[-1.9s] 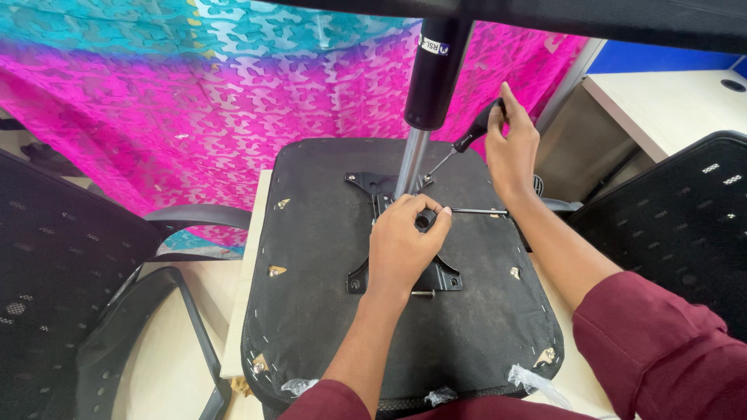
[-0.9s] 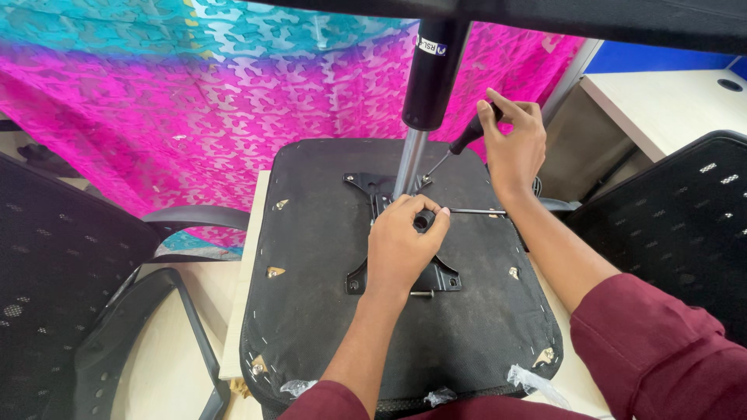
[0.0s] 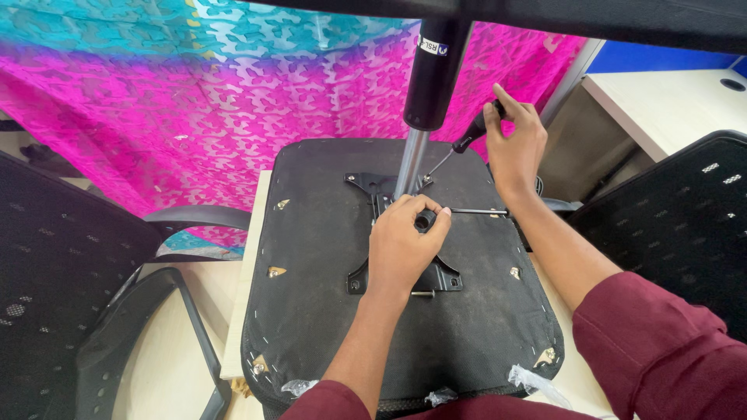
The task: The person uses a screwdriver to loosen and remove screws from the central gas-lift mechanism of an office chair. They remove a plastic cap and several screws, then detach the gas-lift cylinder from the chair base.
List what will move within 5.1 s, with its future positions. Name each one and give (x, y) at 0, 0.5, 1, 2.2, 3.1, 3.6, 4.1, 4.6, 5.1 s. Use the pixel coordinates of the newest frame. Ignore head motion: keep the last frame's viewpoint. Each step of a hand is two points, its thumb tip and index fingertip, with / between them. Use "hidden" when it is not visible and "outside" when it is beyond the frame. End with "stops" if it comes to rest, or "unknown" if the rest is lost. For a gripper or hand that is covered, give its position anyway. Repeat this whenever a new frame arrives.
right hand: (486, 108)/(498, 86) (486, 111)/(506, 77) (492, 115)/(503, 89) (497, 120)/(516, 91) (497, 106)/(502, 82) (488, 104)/(505, 84) (488, 115)/(499, 101) (484, 115)/(494, 100) (480, 114)/(493, 94)

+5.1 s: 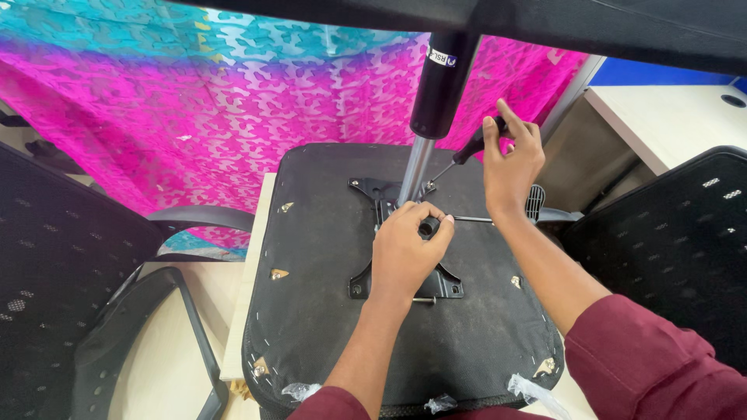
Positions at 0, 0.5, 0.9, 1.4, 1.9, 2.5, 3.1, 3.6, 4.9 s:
right hand: (488, 123)/(502, 103) (491, 115)/(507, 86) (491, 109)/(504, 81) (490, 100)/(498, 77) (485, 107)/(503, 84) (488, 111)/(500, 91) (490, 100)/(496, 75) stops

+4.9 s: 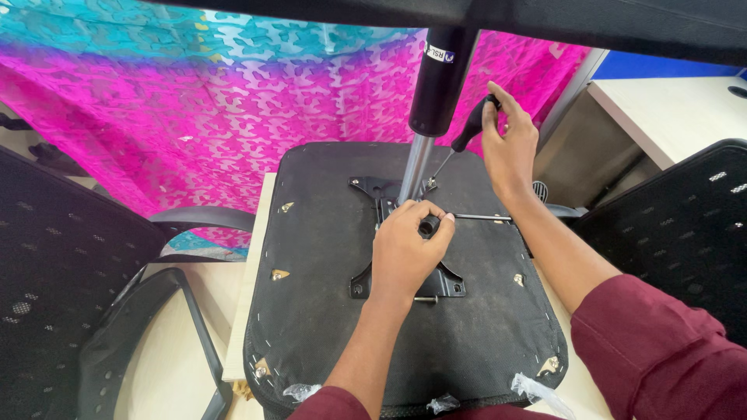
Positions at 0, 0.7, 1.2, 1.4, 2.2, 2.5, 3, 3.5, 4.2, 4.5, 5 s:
right hand: (485, 99)/(492, 76) (481, 105)/(489, 86) (489, 98)/(496, 71) (485, 104)/(493, 89) (480, 101)/(492, 78) (490, 101)/(494, 78) (488, 97)/(494, 75) (483, 99)/(490, 85) (490, 103)/(498, 77) (478, 108)/(486, 90) (484, 100)/(494, 76)

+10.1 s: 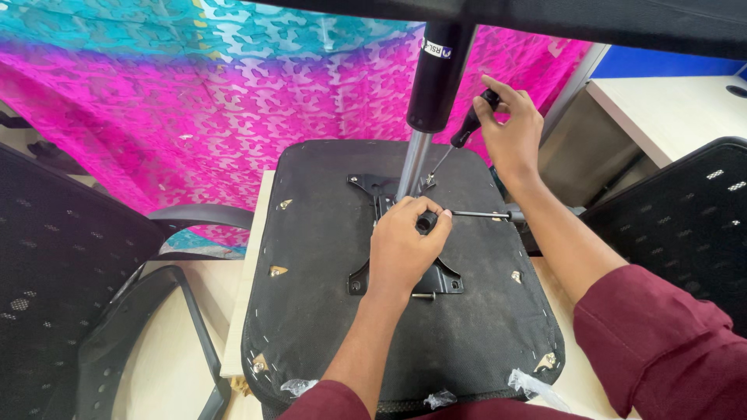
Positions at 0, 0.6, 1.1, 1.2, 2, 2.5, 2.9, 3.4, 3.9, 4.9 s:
black-handled screwdriver: (465, 133) (466, 133) (466, 131) (465, 133) (475, 133) (479, 137) (483, 144) (493, 158) (456, 141) (485, 155)
right hand: (476, 102)/(487, 78) (487, 97)/(491, 70) (487, 101)/(499, 63) (484, 96)/(492, 69) (488, 106)/(510, 81) (496, 113)/(516, 90) (503, 117)/(524, 95) (522, 115)/(531, 106) (479, 132)/(503, 131) (501, 143)/(526, 141)

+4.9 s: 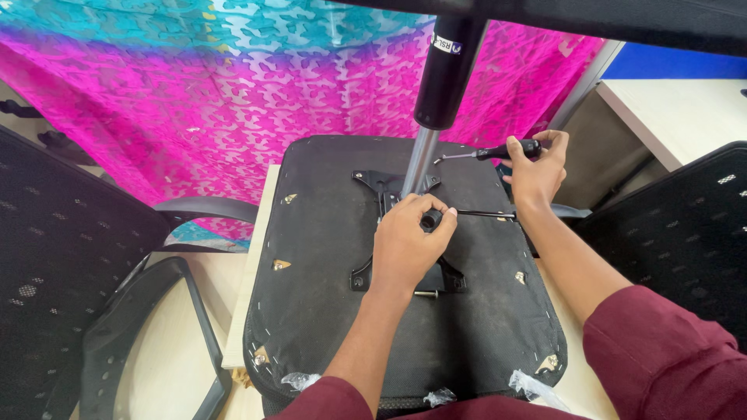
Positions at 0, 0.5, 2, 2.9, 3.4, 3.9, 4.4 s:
black-handled screwdriver: (493, 153) (512, 147) hidden (509, 287) (519, 335) (504, 318) (488, 300)
silver screw: (438, 161) (438, 161) (440, 170) (468, 211) (448, 245) (424, 270) (403, 307)
left hand: (452, 213)/(442, 215) (451, 213)/(442, 215) (451, 213)/(443, 214) (462, 218)/(442, 202) (450, 249)/(438, 243) (415, 265)/(420, 266) (397, 306)/(392, 302)
right hand: (510, 140)/(535, 139) (548, 123)/(567, 128) (456, 183)/(441, 165) (465, 219)/(466, 216) (449, 256)/(450, 241) (427, 278)/(431, 265) (468, 231)/(451, 220)

